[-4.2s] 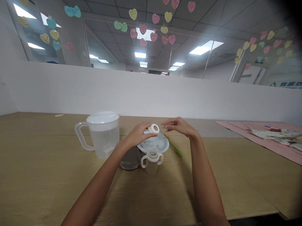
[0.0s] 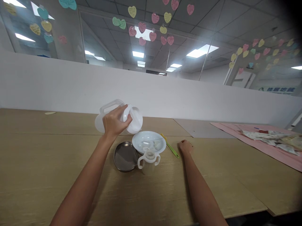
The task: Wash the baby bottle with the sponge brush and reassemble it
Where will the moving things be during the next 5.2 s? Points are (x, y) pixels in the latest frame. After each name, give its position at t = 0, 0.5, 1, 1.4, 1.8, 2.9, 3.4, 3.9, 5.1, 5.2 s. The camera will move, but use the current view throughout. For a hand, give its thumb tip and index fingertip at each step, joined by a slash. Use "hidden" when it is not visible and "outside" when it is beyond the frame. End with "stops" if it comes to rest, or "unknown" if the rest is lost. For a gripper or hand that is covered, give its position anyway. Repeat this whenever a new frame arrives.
translucent lidded pitcher: (120, 120) (118, 124) (122, 133) (124, 134) (121, 131) (97, 137) stops
yellow sponge brush with green handle: (170, 146) (170, 146) (170, 146) (170, 146) (170, 146) (170, 146) (167, 143) (176, 134) (161, 138) (160, 142)
left hand: (129, 115)/(128, 106) (115, 110)/(111, 105) (135, 117)/(133, 110) (144, 124)/(144, 118) (129, 114)/(128, 109) (82, 106)/(75, 102) (152, 145)/(154, 146) (150, 146)/(151, 147) (148, 120)/(151, 121) (146, 119)/(149, 119)
right hand: (182, 143)/(182, 143) (182, 144)/(182, 143) (182, 144)/(182, 143) (182, 144)/(182, 143) (182, 144)/(181, 143) (182, 145)/(181, 144) (172, 148)/(171, 149) (179, 144)/(178, 144) (169, 147)/(167, 149) (169, 147)/(168, 149)

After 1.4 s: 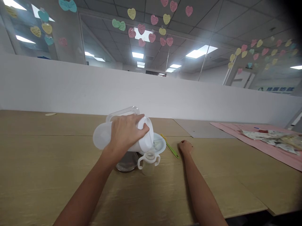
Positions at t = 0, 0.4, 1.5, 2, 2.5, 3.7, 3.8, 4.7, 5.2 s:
translucent lidded pitcher: (124, 135) (122, 132) (97, 138) stops
yellow sponge brush with green handle: (170, 146) (170, 146) (170, 146) (167, 144) (175, 135) (161, 139) (159, 142) (166, 136) (166, 135)
bottle straw with disc and weighted ball: hidden hidden hidden hidden hidden (150, 122) (148, 121) (136, 158) (136, 158)
left hand: (144, 125)/(144, 119) (129, 115)/(128, 110) (82, 107)/(76, 104) (152, 145)/(154, 146) (150, 147)/(151, 148) (148, 121)/(151, 121) (146, 119)/(149, 120) (146, 142)/(146, 143) (150, 146)/(154, 147)
right hand: (182, 144)/(182, 143) (182, 144)/(181, 143) (182, 145)/(181, 144) (172, 149)/(171, 149) (179, 145)/(178, 145) (169, 147)/(167, 149) (169, 148)/(168, 149) (174, 144)/(172, 145) (174, 143)/(172, 144)

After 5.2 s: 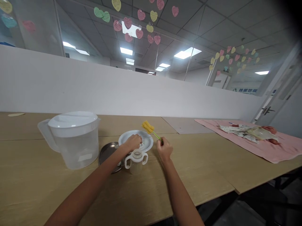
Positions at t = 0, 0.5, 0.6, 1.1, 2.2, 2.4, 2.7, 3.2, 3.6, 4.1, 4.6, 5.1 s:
yellow sponge brush with green handle: (154, 132) (152, 134) (151, 134) (160, 131) (154, 137) (153, 137) (152, 135) (152, 136) (152, 135) (152, 136) (152, 136) (151, 139)
clear silicone nipple: hidden (140, 135) (140, 135) (139, 135) (141, 126) (142, 128) (136, 124) hidden hidden hidden hidden hidden
clear dome bottle cap: (131, 143) (131, 143) (131, 143) (131, 143) (131, 143) (131, 143) (131, 143) (131, 143) (131, 143) (134, 129) (136, 133) (132, 127)
left hand: (138, 144)/(142, 145) (142, 139)/(142, 139) (142, 139)/(142, 138) (139, 135)/(142, 132) (143, 130)/(144, 124) (144, 131)/(146, 127) (133, 126)/(136, 122) unknown

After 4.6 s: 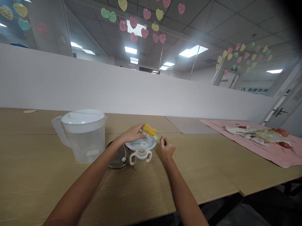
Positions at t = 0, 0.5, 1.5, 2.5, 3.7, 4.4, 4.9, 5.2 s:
yellow sponge brush with green handle: (156, 135) (155, 137) (158, 135) (157, 135) (159, 136) (165, 133) (155, 135) (150, 136)
clear baby bottle with white handles: (141, 159) (141, 159) (141, 159) (141, 159) (141, 159) (153, 145) (134, 128) (135, 131)
white screw collar ring: (143, 145) (143, 145) (143, 145) (145, 139) (117, 155) stops
clear dome bottle cap: (141, 131) (137, 126) hidden hidden hidden hidden hidden (114, 144)
left hand: (148, 135)/(148, 125) (138, 130)/(141, 122) unknown
right hand: (163, 137)/(162, 143) (165, 137)/(164, 144) (167, 137)/(165, 143) (166, 137)/(163, 142) (168, 137)/(165, 144) (170, 138)/(166, 143) (162, 138)/(164, 139) (153, 139)/(155, 137)

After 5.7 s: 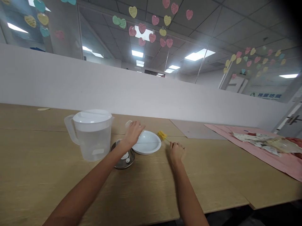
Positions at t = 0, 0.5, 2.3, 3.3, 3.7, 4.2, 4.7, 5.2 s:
yellow sponge brush with green handle: (167, 139) hidden hidden (162, 147) stops
clear baby bottle with white handles: (134, 129) (149, 149) (148, 162) stops
bottle straw with disc and weighted ball: (129, 156) (129, 156) (127, 153) (127, 131) (142, 127) (143, 128) (144, 131) (146, 132)
thin wire straw brush: (147, 143) hidden (143, 136) hidden (147, 123) (145, 123) hidden hidden
left hand: (139, 129)/(142, 129) (156, 150)/(156, 135) (128, 145)/(127, 146) (131, 130)/(132, 126) (143, 129)/(145, 122) (143, 130)/(146, 123) (147, 133)/(150, 127) (149, 134)/(150, 129)
right hand: (173, 140)/(174, 144) (167, 143)/(165, 147) (157, 132)/(158, 135) (167, 108)/(158, 123) (160, 112)/(156, 127) (162, 111)/(159, 125) (151, 115)/(147, 127) (149, 115)/(149, 125)

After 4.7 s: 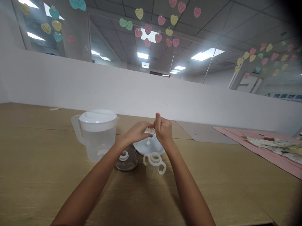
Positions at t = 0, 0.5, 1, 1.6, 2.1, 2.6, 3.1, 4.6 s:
bottle straw with disc and weighted ball: (150, 133) (152, 133) (148, 130) (152, 126) (154, 124) (152, 130) (151, 148) (153, 163)
thin wire straw brush: hidden hidden hidden (154, 122) (161, 118) (200, 114) (158, 138) (149, 144)
left hand: (152, 135)/(156, 129) (155, 136)/(156, 131) (154, 130)/(155, 129) (155, 132)/(154, 127) (154, 127)/(155, 127) (150, 132)/(152, 133) (149, 148)/(151, 151) (127, 154)/(131, 151)
right hand: (157, 116)/(153, 128) (155, 116)/(155, 127) (149, 121)/(150, 129) (155, 119)/(154, 122) (169, 113)/(168, 115) (230, 108)/(223, 109) (164, 125)/(164, 128) (154, 143)/(151, 133)

